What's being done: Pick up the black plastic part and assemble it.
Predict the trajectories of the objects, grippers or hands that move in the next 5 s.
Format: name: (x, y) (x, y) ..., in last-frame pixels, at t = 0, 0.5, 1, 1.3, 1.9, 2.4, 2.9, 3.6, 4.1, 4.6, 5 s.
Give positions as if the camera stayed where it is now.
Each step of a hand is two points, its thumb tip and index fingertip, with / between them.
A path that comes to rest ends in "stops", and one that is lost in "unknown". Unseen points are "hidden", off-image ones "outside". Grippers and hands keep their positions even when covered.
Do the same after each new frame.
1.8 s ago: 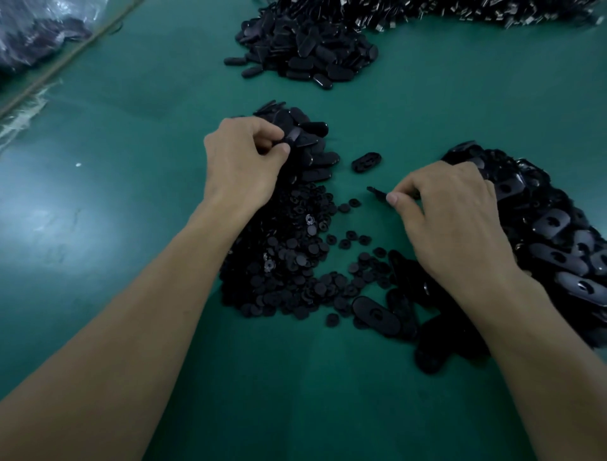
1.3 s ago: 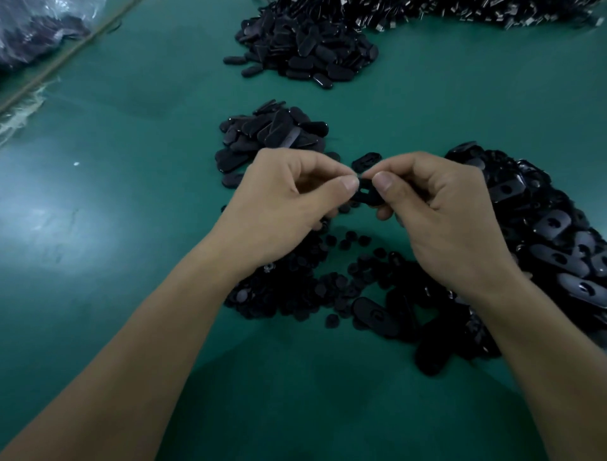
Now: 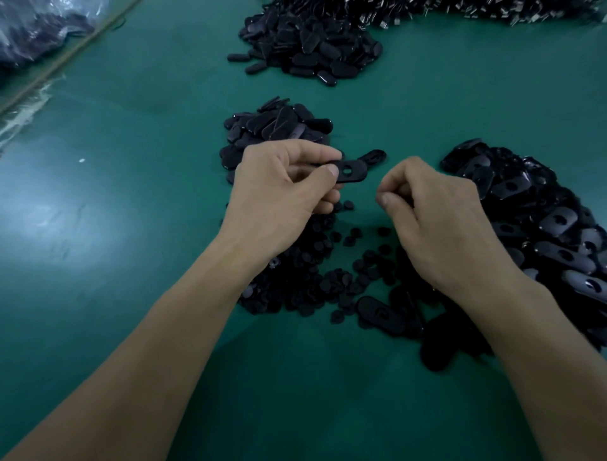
black oval plastic shell: (345, 171) (348, 173) (359, 181) (361, 181) (363, 185) (359, 184) (361, 184) (363, 186) (367, 189) (366, 186) (362, 187)
small black round button: (365, 203) (367, 193) (368, 180) (368, 179) hidden hidden hidden hidden hidden hidden hidden
left hand: (330, 172)/(339, 160) (335, 170)/(346, 158) (351, 179)/(362, 164) (353, 180)/(364, 164) (358, 182)/(377, 169) (362, 188)/(375, 171) (364, 188)/(375, 169) (365, 193)/(362, 173) (357, 184)/(360, 175) (364, 194)/(364, 174) (360, 193)/(360, 175)
right hand: (384, 190)/(378, 193) (378, 172)/(371, 162) (366, 182)/(367, 173) (370, 180)/(369, 172) (373, 192)/(414, 187) (377, 185)/(417, 195) (373, 183)/(366, 159) (367, 193)/(375, 188) (370, 190)/(375, 188) (372, 190)/(380, 189) (372, 190)/(375, 186)

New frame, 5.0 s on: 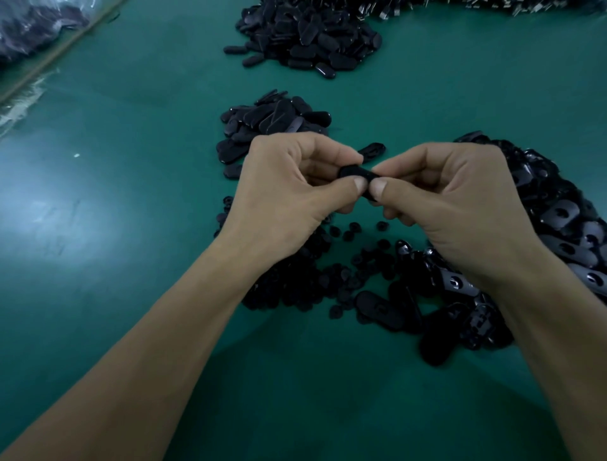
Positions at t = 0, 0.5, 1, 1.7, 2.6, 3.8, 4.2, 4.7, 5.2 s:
black oval plastic shell: (359, 179) (269, 127) (280, 135) hidden hidden hidden hidden hidden hidden
black oval plastic shell: hidden (426, 182) (411, 174) (384, 159) (340, 140) (345, 163) (343, 155) (350, 156) (367, 168)
small black round button: (382, 226) (382, 226) (382, 226) (382, 226) (382, 223) hidden (382, 166) (372, 166) (370, 171)
left hand: (357, 185)/(357, 167) (258, 132)/(272, 116) (286, 146)/(282, 114) (363, 166)/(363, 159) (322, 142)/(325, 141) (337, 151)/(329, 149) (326, 146)/(331, 140) (334, 152)/(337, 145) (358, 170)/(364, 159)
right hand: (369, 182)/(372, 177) (423, 183)/(416, 171) (409, 179)/(426, 197) (396, 160)/(400, 139) (370, 222)/(385, 223) (374, 166)/(364, 158) (368, 171)/(378, 156) (370, 166)/(368, 152) (366, 172)/(375, 165)

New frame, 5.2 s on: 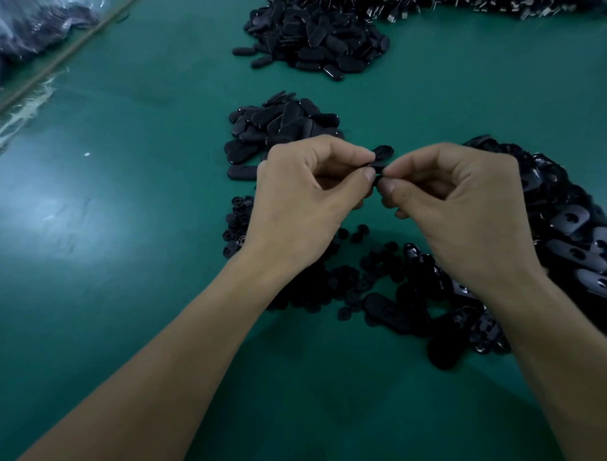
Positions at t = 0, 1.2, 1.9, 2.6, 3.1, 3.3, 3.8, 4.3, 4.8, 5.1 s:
black oval plastic shell: (376, 173) (373, 181) (367, 177) (366, 180) (349, 161) (292, 126) (288, 140) (288, 140) hidden hidden
black oval plastic shell: (381, 153) (381, 153) (381, 153) (381, 153) (381, 153) (381, 153) (389, 165) (385, 153) (374, 163) (376, 165)
left hand: (367, 174)/(373, 164) (373, 194)/(377, 176) (368, 186)/(367, 164) (368, 190)/(365, 170) (346, 169)/(345, 136) (273, 135)/(283, 122) (290, 150)/(286, 121) (296, 153)/(290, 108) (359, 163)/(360, 156) (360, 168)/(362, 155)
right hand: (375, 177)/(384, 170) (381, 182)/(411, 192) (375, 179)/(376, 164) (372, 182)/(377, 181) (389, 174)/(377, 158) (411, 174)/(396, 150) (376, 166)/(371, 160) (398, 139)/(389, 127) (381, 151)/(386, 148) (386, 148)/(382, 137)

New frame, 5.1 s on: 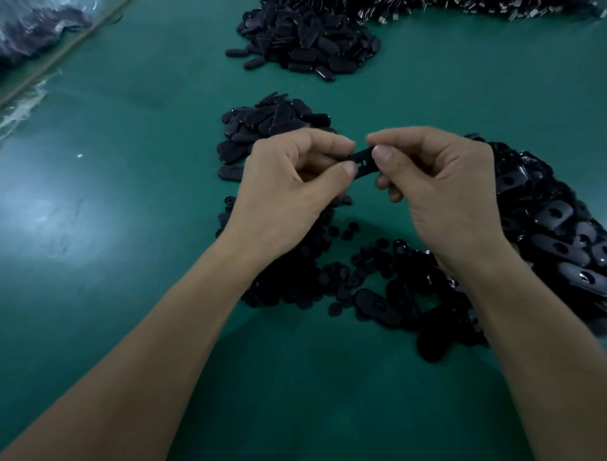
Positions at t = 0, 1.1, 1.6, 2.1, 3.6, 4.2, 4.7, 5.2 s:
black oval plastic shell: (362, 163) (329, 157) (344, 165) (353, 171) (345, 172) (346, 173) (341, 173) (260, 134)
small black round button: (346, 201) hidden (361, 163) (361, 169) hidden hidden hidden hidden
left hand: (349, 167)/(351, 153) (320, 152)/(317, 140) (335, 162)/(339, 152) (345, 171)/(351, 157) (351, 179)/(349, 147) (350, 183)/(346, 159) (345, 179)/(347, 152) (252, 140)/(259, 115)
right hand: (374, 146)/(370, 136) (368, 173)/(361, 164) (361, 162)/(362, 154) (363, 168)/(363, 163) (355, 173)/(352, 159) (353, 177)/(359, 172) (357, 176)/(351, 162) (429, 192)/(443, 168)

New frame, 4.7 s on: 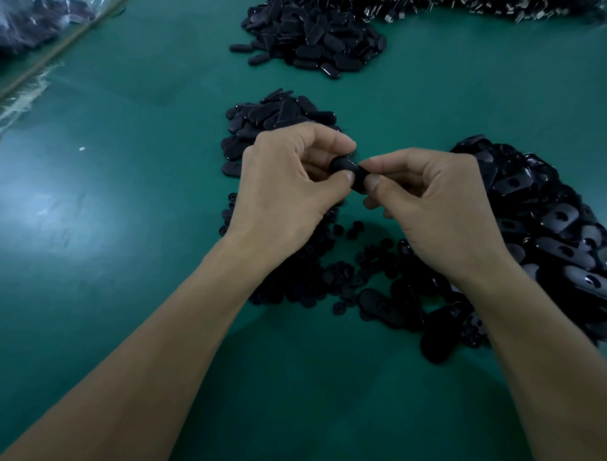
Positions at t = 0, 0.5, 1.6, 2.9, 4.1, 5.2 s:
black oval plastic shell: (349, 172) (266, 131) hidden hidden hidden hidden
black oval plastic shell: hidden hidden (446, 174) (346, 150) (339, 159) (355, 175)
small black round button: (358, 226) (358, 226) (358, 226) (358, 226) hidden (364, 177)
left hand: (351, 178)/(355, 151) (258, 137)/(265, 111) (310, 158)/(329, 153) (330, 146)/(333, 145) (326, 155)/(335, 142) (353, 177)/(365, 163)
right hand: (364, 176)/(359, 161) (434, 193)/(449, 169) (462, 179)/(444, 177) (359, 198)/(357, 186) (372, 186)/(362, 182) (365, 176)/(363, 166)

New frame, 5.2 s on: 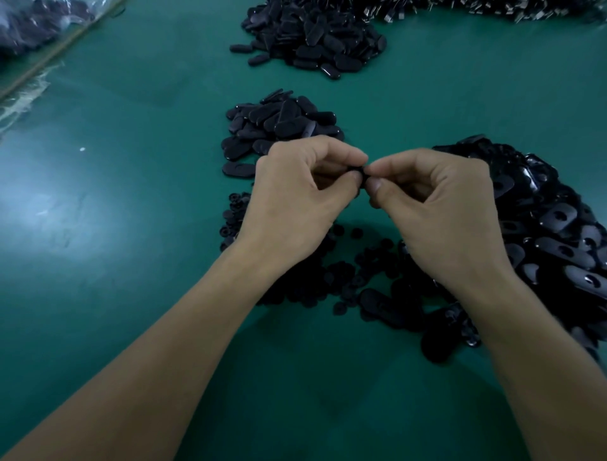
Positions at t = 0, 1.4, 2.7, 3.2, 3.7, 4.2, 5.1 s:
black oval plastic shell: (357, 175) (356, 163) (363, 180) (363, 186) (361, 186) (350, 181) (363, 174)
small black round button: (366, 177) (386, 166) (374, 182) hidden hidden hidden hidden
left hand: (354, 177)/(366, 163) (345, 164)/(351, 152) (358, 184)/(374, 168) (356, 189)/(377, 169) (359, 189)/(381, 172) (348, 185)/(362, 167) (360, 183)/(370, 160)
right hand: (366, 176)/(365, 166) (379, 163)/(373, 140) (374, 183)/(411, 180) (374, 181)/(406, 179) (380, 188)/(420, 189) (368, 185)/(372, 189) (371, 174)/(401, 164)

